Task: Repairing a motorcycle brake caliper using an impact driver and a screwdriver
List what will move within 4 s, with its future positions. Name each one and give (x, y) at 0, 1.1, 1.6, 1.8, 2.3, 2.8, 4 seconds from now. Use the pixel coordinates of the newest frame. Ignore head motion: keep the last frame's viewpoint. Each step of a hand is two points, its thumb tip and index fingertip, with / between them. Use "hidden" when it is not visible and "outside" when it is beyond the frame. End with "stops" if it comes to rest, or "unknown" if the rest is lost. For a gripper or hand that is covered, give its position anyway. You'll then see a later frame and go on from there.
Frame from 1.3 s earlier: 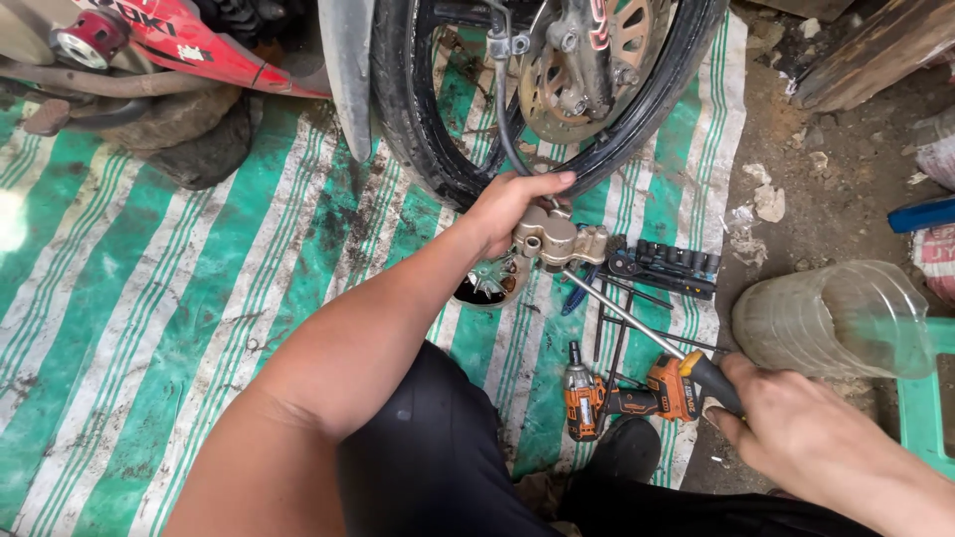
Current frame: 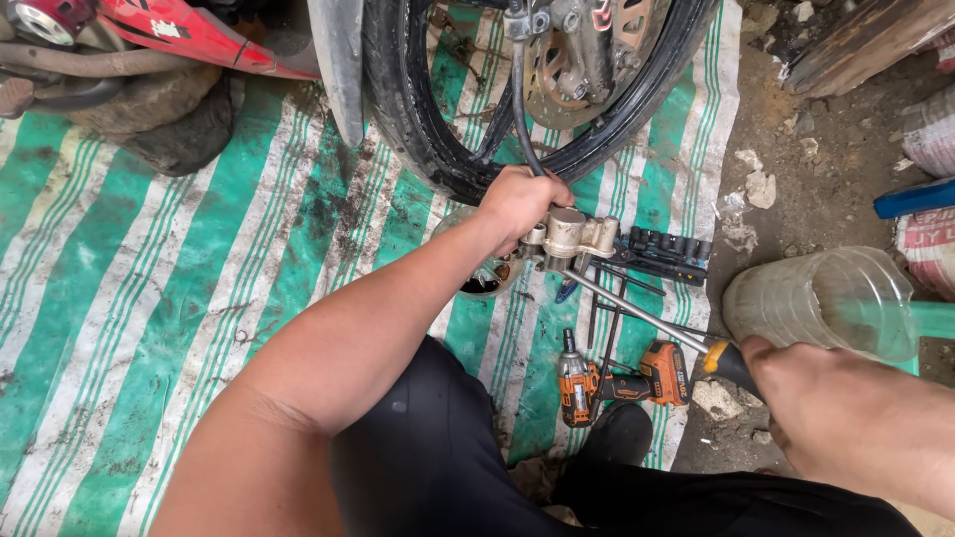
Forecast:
silver brake caliper: (566, 237) (575, 234) (579, 244) (575, 248) (574, 250) (603, 248) (593, 243)
long screwdriver with black and yellow handle: (689, 342) (717, 325) (688, 355) (690, 351) (701, 357) (734, 362) (740, 328)
left hand: (563, 199)/(570, 203) (574, 190)/(576, 198) (597, 211)/(578, 200) (585, 186)/(581, 213) (576, 190)/(576, 216) (629, 244)/(595, 211) (627, 222)/(611, 224)
right hand: (802, 417)/(776, 389) (850, 395)/(823, 370) (773, 437)/(759, 417) (772, 426)/(762, 365) (814, 437)/(786, 397) (845, 449)/(819, 403) (868, 393)/(850, 374)

